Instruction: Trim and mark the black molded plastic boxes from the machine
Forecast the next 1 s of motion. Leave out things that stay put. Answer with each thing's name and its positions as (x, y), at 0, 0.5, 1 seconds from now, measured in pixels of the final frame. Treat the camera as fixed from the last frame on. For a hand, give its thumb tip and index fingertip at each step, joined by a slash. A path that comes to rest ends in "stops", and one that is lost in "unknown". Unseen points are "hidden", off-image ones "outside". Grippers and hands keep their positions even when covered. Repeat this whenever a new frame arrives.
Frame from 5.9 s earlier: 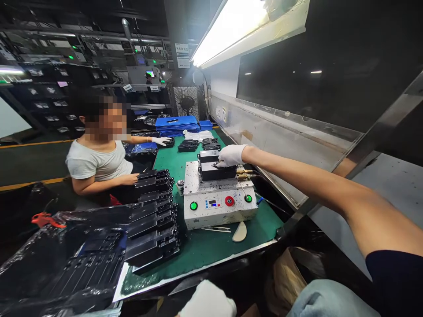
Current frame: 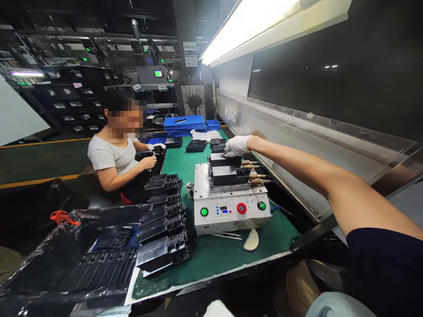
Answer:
beige-handled flush cutters: (225, 151) (239, 150) (241, 152)
right hand: (225, 157)/(230, 154) (239, 155)/(243, 153) (237, 154)/(244, 153)

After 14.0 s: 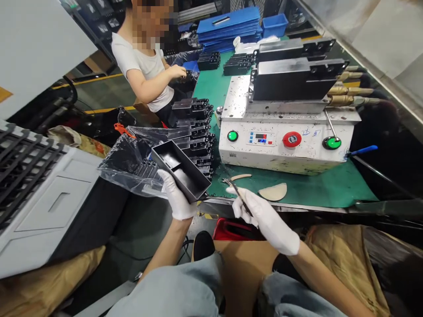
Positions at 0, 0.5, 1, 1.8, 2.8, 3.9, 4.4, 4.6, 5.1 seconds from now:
black molded plastic box: (180, 171) (181, 172) (181, 173) (206, 185) (223, 198) (213, 192) (217, 197) (218, 198) (222, 203)
slim metal trimming knife: (239, 197) (222, 202) (223, 200) (238, 200) (239, 183) (244, 188) (245, 172) (243, 171) (229, 192)
right hand: (240, 196)/(225, 194) (223, 206)/(215, 200) (224, 201)/(217, 198) (240, 201)/(236, 201) (239, 188)/(230, 197) (246, 186)/(232, 195) (247, 171)/(255, 190) (245, 170)/(253, 188) (234, 191)/(245, 204)

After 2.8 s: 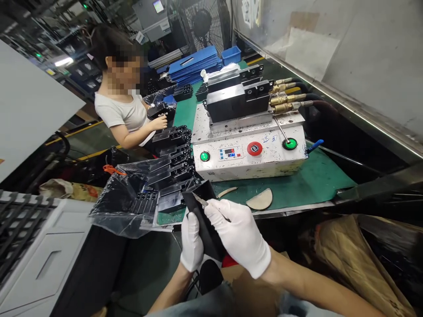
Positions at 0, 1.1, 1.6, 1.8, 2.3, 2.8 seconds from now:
black molded plastic box: (206, 220) (196, 216) (201, 219) (203, 221) (208, 224) hidden
slim metal trimming knife: (205, 203) (214, 207) (211, 191) (211, 189) (204, 214) hidden
left hand: (189, 212)/(199, 202) (202, 226)/(192, 212) unknown
right hand: (207, 208)/(203, 220) (216, 204)/(208, 216) (213, 189)/(229, 206) (213, 188)/(229, 203) (209, 211)/(226, 222) (224, 264)/(245, 266)

